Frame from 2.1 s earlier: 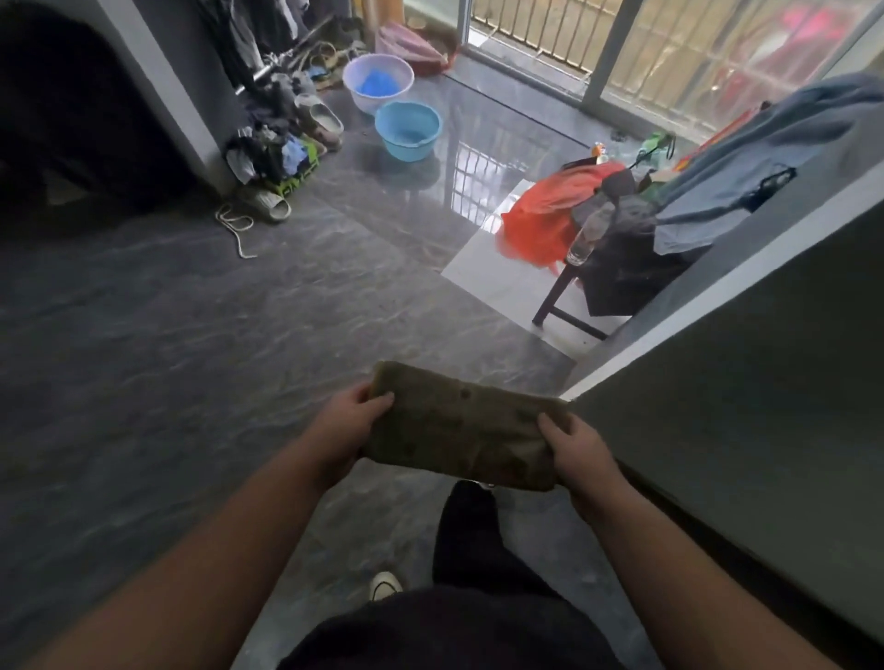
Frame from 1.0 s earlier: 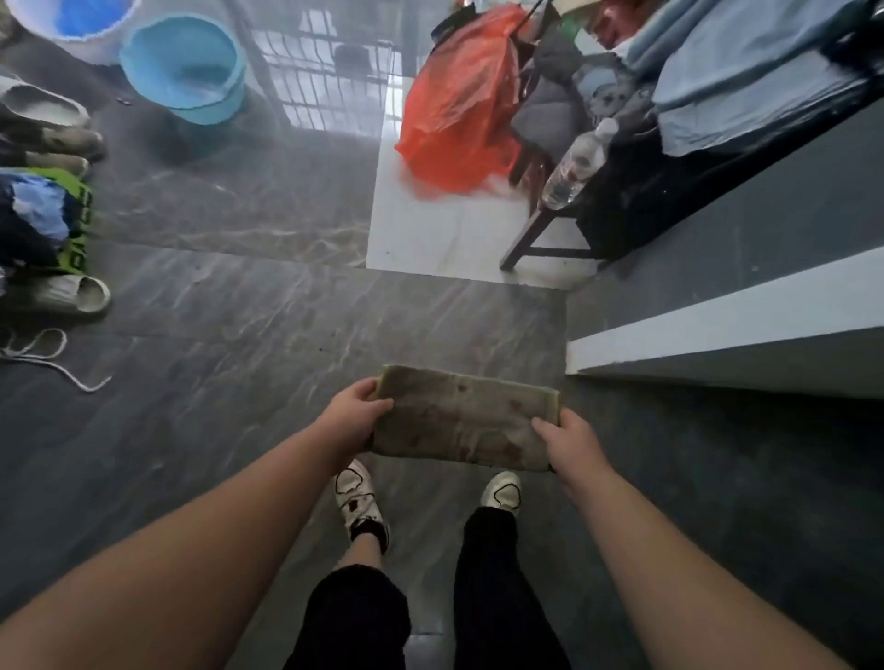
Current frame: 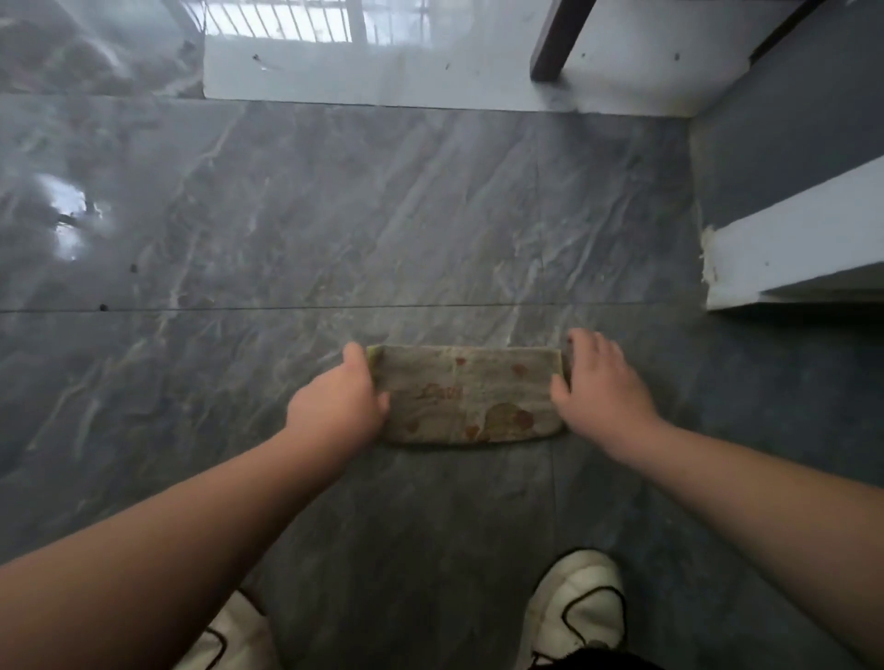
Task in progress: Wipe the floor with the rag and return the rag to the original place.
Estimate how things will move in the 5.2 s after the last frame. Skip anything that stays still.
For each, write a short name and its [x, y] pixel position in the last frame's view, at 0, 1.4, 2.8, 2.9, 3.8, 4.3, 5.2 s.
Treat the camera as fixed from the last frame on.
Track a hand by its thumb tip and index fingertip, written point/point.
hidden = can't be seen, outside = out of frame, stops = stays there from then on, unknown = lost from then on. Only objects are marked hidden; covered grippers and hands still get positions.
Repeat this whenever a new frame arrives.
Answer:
olive-green rag: [467, 394] [481, 141] [356, 442] [355, 439] [286, 159] [278, 100] [280, 100]
left hand: [387, 388]/[364, 368] [480, 149]/[483, 104] [343, 472]/[332, 419] [347, 465]/[334, 414] [286, 170]/[272, 120] [277, 108]/[265, 60] [284, 119]/[270, 70]
right hand: [555, 379]/[567, 349] [495, 146]/[513, 103] [372, 473]/[378, 408] [370, 471]/[378, 406] [295, 180]/[302, 121] [286, 118]/[297, 62] [286, 119]/[296, 59]

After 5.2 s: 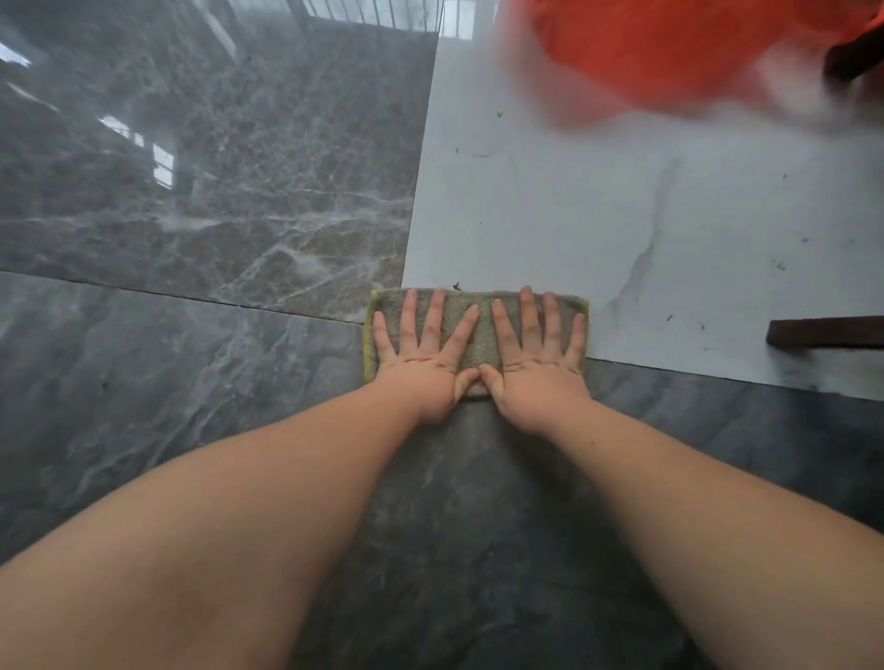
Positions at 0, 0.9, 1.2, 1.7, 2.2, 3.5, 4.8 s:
olive-green rag: [478, 343] [358, 615] [327, 663] [278, 434] [275, 288] [225, 609] [143, 393]
left hand: [479, 364]/[472, 304] [353, 646]/[351, 589] outside/[317, 634] [278, 457]/[263, 399] [275, 310]/[263, 251] [228, 638]/[204, 575] [150, 419]/[124, 355]
right hand: [481, 362]/[504, 300] [361, 647]/[394, 581] outside/[359, 632] [289, 450]/[299, 393] [281, 300]/[292, 246] [235, 636]/[237, 571] [152, 415]/[165, 354]

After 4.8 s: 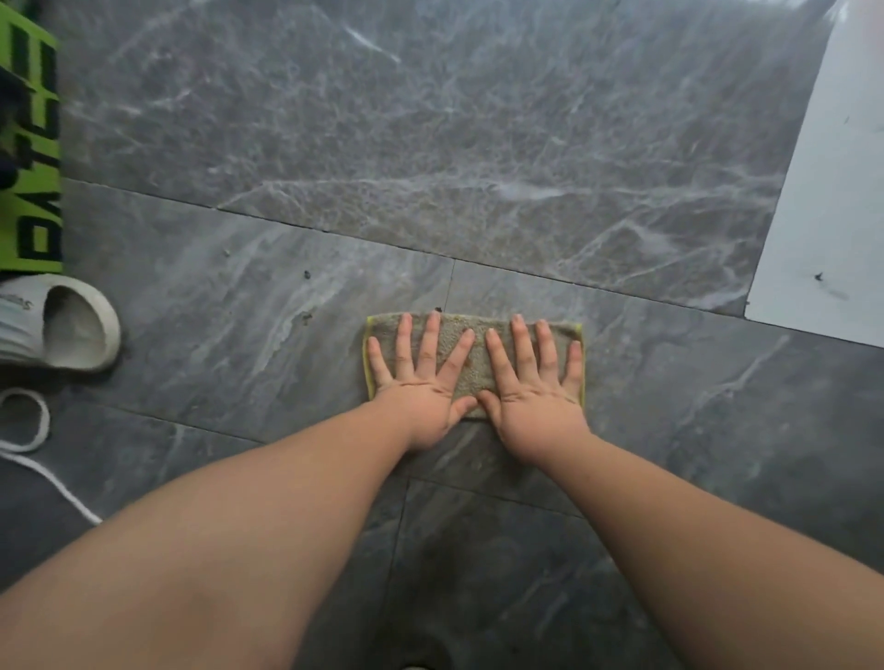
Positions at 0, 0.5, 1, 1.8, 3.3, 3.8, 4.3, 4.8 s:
olive-green rag: [475, 366] [473, 369] [404, 500] [376, 379] [264, 509] [243, 343] [237, 220] [300, 407]
left hand: [475, 391]/[465, 327] [478, 394]/[468, 328] [402, 529]/[404, 471] [371, 398]/[370, 346] [248, 538]/[255, 484] [233, 363]/[230, 310] [232, 246]/[226, 187] [299, 430]/[291, 375]
right hand: [481, 388]/[499, 328] [482, 384]/[495, 326] [408, 525]/[437, 469] [381, 397]/[404, 344] [263, 562]/[292, 503] [247, 370]/[267, 313] [241, 251]/[256, 188] [304, 435]/[323, 376]

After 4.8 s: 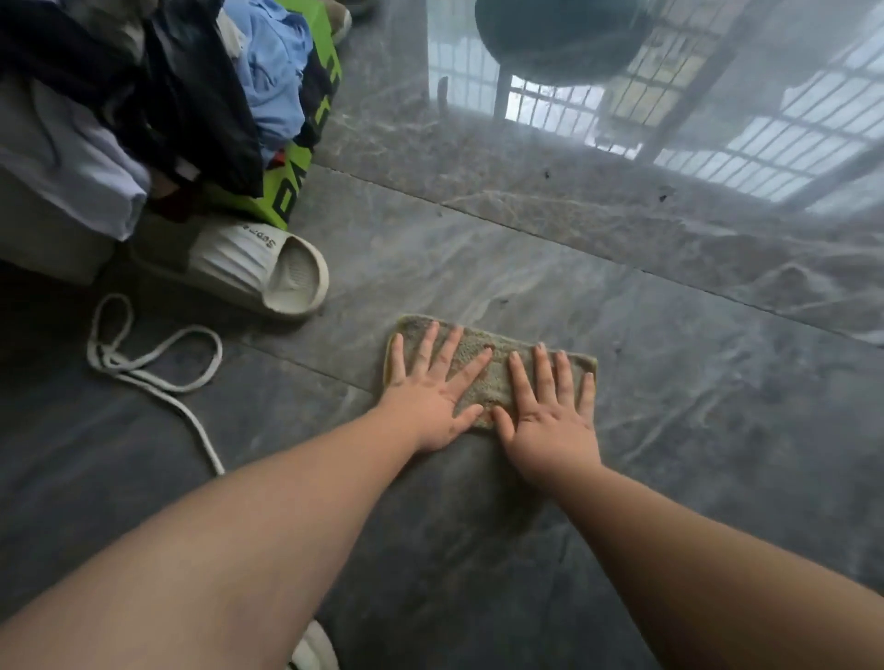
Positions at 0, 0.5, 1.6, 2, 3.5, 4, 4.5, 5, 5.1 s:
olive-green rag: [490, 377] [564, 572] [601, 522] [598, 520] [544, 491] [579, 536] hidden hidden hidden
left hand: [484, 402]/[487, 345] [551, 605]/[561, 531] [508, 470]/[507, 427] [505, 474]/[494, 462] [513, 465]/[490, 456] [548, 532]/[530, 518] unknown
right hand: [494, 404]/[517, 351] [567, 615]/[595, 547] [720, 554]/[737, 536] [689, 551]/[714, 555] [592, 502]/[614, 504] [626, 553]/[630, 539] unknown

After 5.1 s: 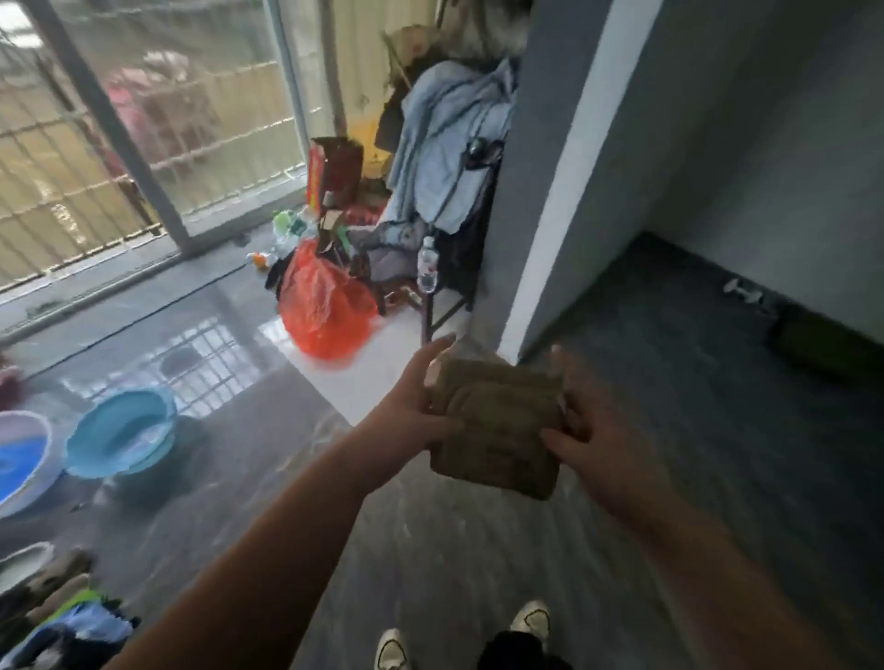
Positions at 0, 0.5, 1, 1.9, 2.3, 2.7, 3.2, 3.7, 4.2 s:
olive-green rag: [497, 426] outside outside outside outside outside outside outside outside
left hand: [468, 430]/[464, 347] outside outside outside outside outside outside outside outside
right hand: [535, 430]/[543, 352] outside outside outside outside outside outside outside outside

